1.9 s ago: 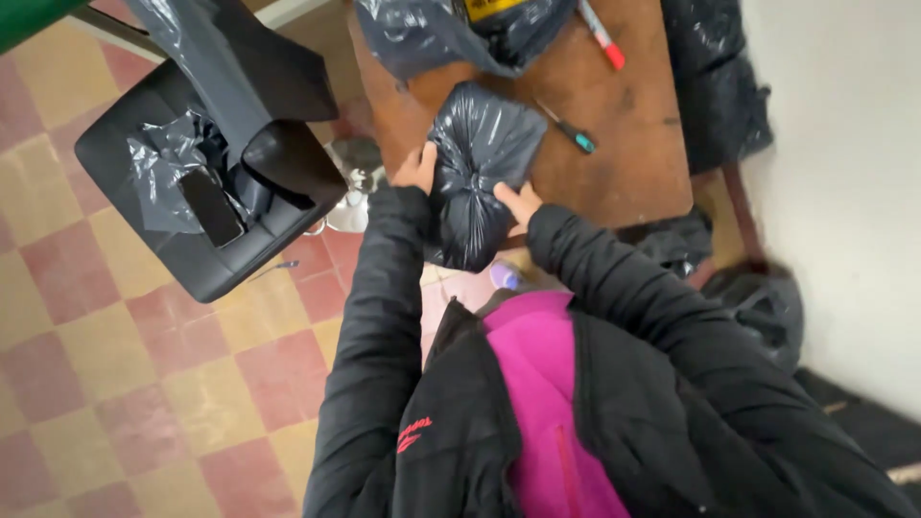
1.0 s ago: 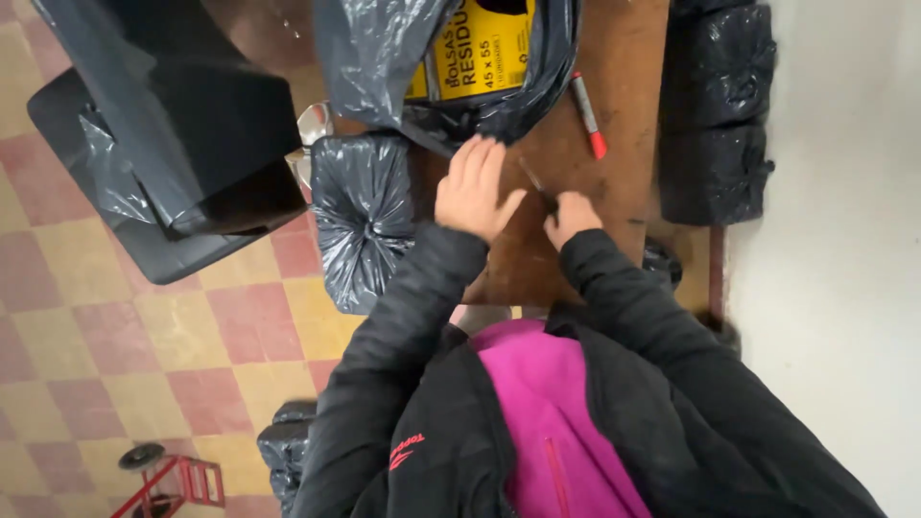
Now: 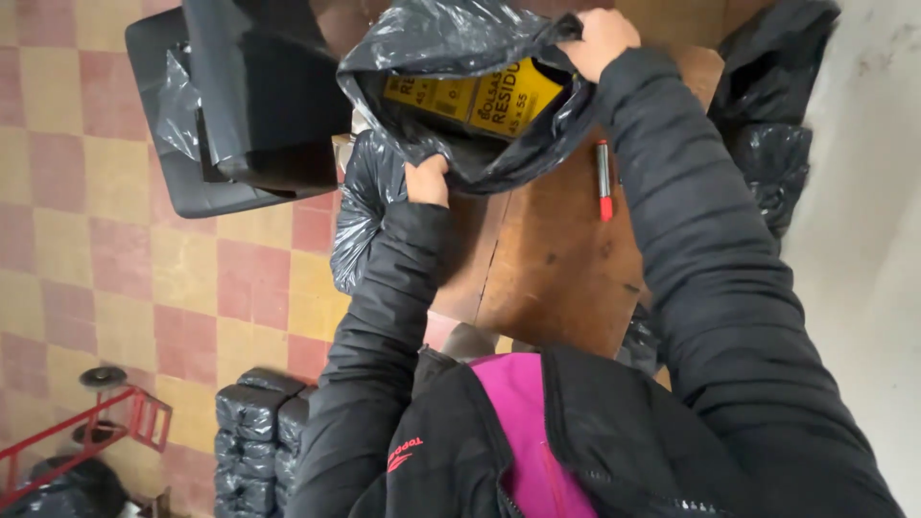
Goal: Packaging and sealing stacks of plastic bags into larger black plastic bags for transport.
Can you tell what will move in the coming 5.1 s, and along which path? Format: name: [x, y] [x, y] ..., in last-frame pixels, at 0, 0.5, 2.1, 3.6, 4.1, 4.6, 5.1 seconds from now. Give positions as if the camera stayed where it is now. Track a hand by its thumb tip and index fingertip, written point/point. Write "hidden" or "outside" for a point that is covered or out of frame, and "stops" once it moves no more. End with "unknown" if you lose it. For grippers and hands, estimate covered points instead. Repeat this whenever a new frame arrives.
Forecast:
black plastic bag filled with yellow packs: [468, 94] [514, 145] [556, 265] [525, 226] [524, 225] [520, 223] [516, 222]
left hand: [441, 159]/[444, 150] [424, 169]/[428, 177] [471, 243]/[473, 207] [501, 259]/[510, 212] [513, 248]/[511, 227] [501, 249]/[509, 240] [494, 253]/[506, 240]
right hand: [557, 44]/[563, 30] [579, 154]/[575, 122] [477, 325]/[488, 272] [521, 230]/[527, 216] [527, 245]/[537, 240] [644, 142]/[653, 143] [626, 155]/[650, 146]

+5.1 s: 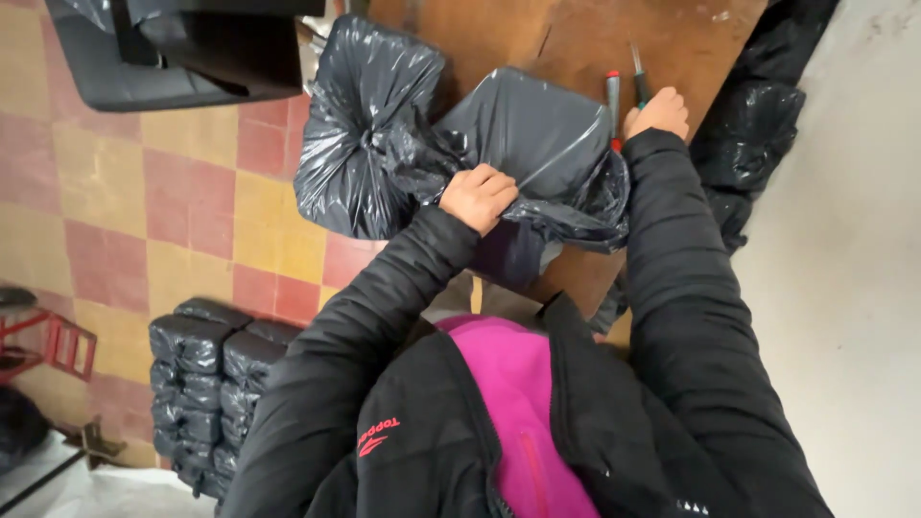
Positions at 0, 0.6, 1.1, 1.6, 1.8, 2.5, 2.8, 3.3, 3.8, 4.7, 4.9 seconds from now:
black plastic bag filled with yellow packs: [525, 170] [531, 178] [755, 319] [815, 416] [816, 424] [769, 363] [547, 169] [532, 166] [535, 181] stops
screwdriver with black and teal handle: [640, 83] [604, 144] outside outside [772, 481] outside [717, 128] [638, 94] [640, 114] stops
left hand: [497, 203]/[513, 190] [509, 211]/[523, 198] [747, 329]/[740, 329] [805, 428]/[812, 433] [817, 430]/[824, 434] [760, 344]/[787, 342] [532, 196]/[541, 176] [508, 192]/[519, 177] [505, 193]/[519, 183] [446, 113]/[440, 95] [504, 194]/[521, 174]
right hand: [640, 103]/[668, 95] [643, 115]/[633, 115] outside [778, 513]/[802, 502] [759, 485]/[784, 469] outside [728, 153]/[744, 145] [675, 96]/[685, 89] [578, 225]/[580, 202] [526, 176]/[545, 192] [524, 179]/[549, 173]

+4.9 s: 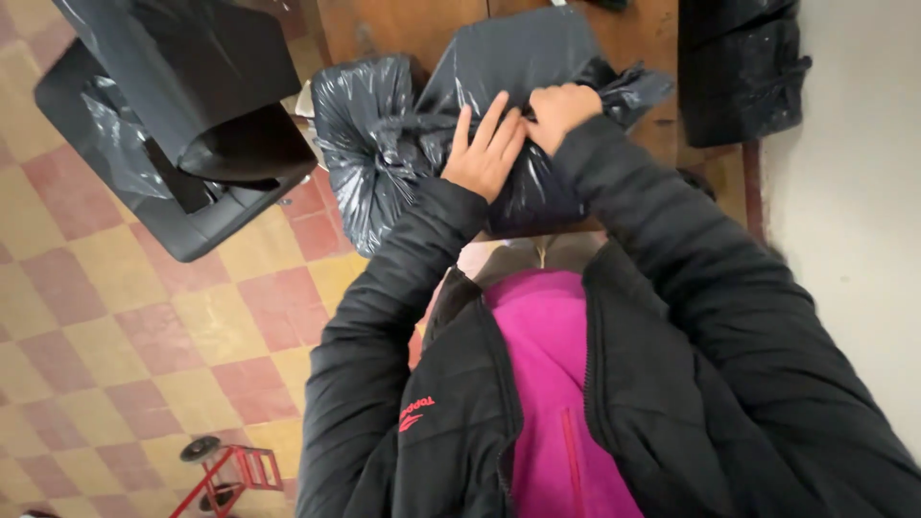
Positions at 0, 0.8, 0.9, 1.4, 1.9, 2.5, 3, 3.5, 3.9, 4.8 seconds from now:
black plastic bag filled with yellow packs: [525, 122] [530, 118] [533, 110] [542, 108] [545, 146] [557, 142] [598, 109] [603, 136] [569, 146] [572, 138]
left hand: [504, 147]/[509, 121] [497, 125]/[480, 113] [499, 122]/[466, 88] [511, 116]/[480, 98] [517, 152]/[493, 143] [604, 201]/[598, 205] [572, 138]/[568, 137] [609, 110]/[596, 106] [555, 182]/[551, 178] [565, 174]/[558, 149]
right hand: [518, 126]/[539, 108] [559, 107]/[581, 90] [564, 103]/[598, 67] [572, 98]/[593, 138] [617, 117]/[599, 133] [549, 143]/[541, 159] [572, 143]/[563, 139] [590, 170]/[586, 154] [598, 168]/[598, 166] [581, 164]/[574, 166]

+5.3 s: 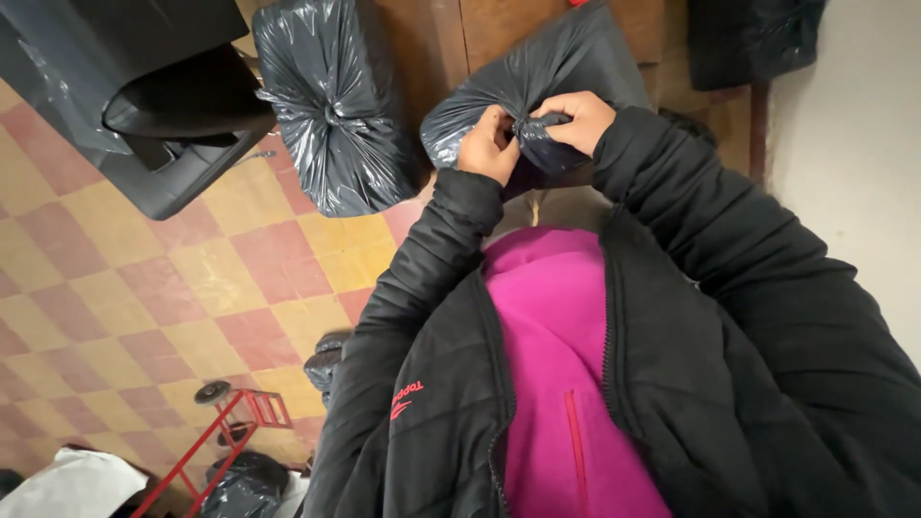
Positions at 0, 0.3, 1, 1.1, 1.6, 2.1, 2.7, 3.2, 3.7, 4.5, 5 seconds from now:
black plastic bag filled with yellow packs: [535, 98] [535, 104] [525, 104] [526, 99] [521, 75] [525, 83] [522, 78] [543, 87] [542, 86] [546, 97] [536, 119]
left hand: [517, 135]/[510, 120] [511, 140]/[508, 117] [514, 142]/[499, 143] [511, 147]/[502, 143] [527, 141]/[511, 143] [490, 164]/[467, 157] [492, 181]/[486, 167] [553, 111]/[551, 80] [519, 126]/[522, 118] [523, 82]/[516, 72] [508, 25]/[503, 21]
right hand: [538, 132]/[529, 126] [536, 137]/[531, 128] [546, 136]/[552, 131] [549, 135]/[559, 133] [569, 137]/[573, 118] [577, 109]/[601, 101] [564, 107]/[565, 125] [533, 115]/[531, 133] [534, 122]/[527, 132] [522, 122]/[518, 141] [546, 172]/[546, 181]

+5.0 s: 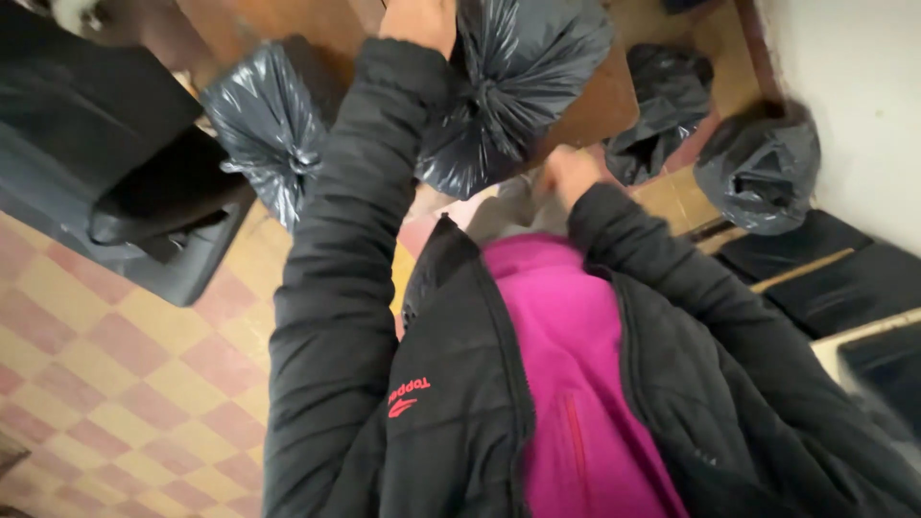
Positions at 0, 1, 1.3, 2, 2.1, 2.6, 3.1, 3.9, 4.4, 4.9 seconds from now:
knotted black plastic bundle: [271, 129] [271, 129] [339, 143] [294, 359] [304, 390] [340, 395] [372, 374] [386, 441] [456, 485] [495, 455]
black plastic bag filled with yellow packs: [511, 86] [480, 74] [478, 68] [360, 148] [316, 185] [153, 330] [142, 421] [309, 494] [401, 504] [452, 482]
left hand: outside [314, 147]/[290, 117] [305, 107]/[302, 103] [336, 355]/[312, 347] [347, 380]/[325, 373] [357, 379]/[357, 379] [384, 358]/[386, 348] [378, 424]/[392, 417] [450, 472]/[462, 471] [485, 439]/[490, 442]
right hand: [537, 137]/[540, 147] [479, 86]/[493, 35] [479, 68]/[477, 6] [348, 107]/[320, 83] [295, 140]/[271, 125] [77, 309]/[65, 308] [118, 409]/[108, 413] [297, 495]/[295, 498] [386, 511]/[386, 512] [442, 490]/[440, 490]

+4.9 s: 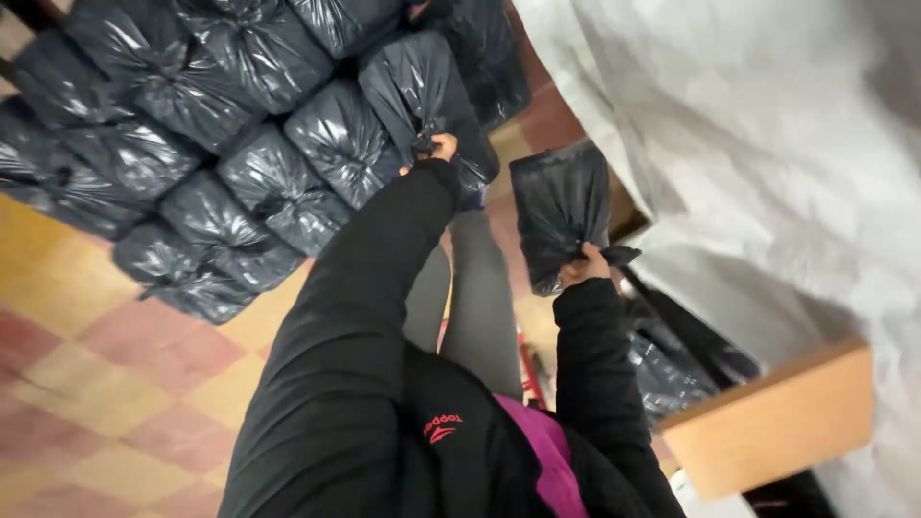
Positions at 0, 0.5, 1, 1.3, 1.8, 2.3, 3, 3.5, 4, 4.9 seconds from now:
knotted black plastic bundle: [427, 112] [446, 76] [455, 81] [443, 77] [436, 160] hidden hidden hidden hidden hidden
black plastic bag filled with yellow packs: [564, 213] [542, 45] [538, 25] [523, 21] [505, 111] hidden hidden hidden hidden hidden
left hand: [406, 136]/[428, 121] [444, 101]/[456, 92] [482, 133]/[476, 121] [473, 126]/[468, 116] [353, 361]/[365, 363] [264, 458]/[287, 431] outside outside outside outside
right hand: [589, 236]/[588, 240] [580, 68]/[574, 72] [559, 45]/[553, 47] [542, 42]/[543, 41] [505, 187]/[505, 191] [239, 388]/[249, 378] outside outside outside outside

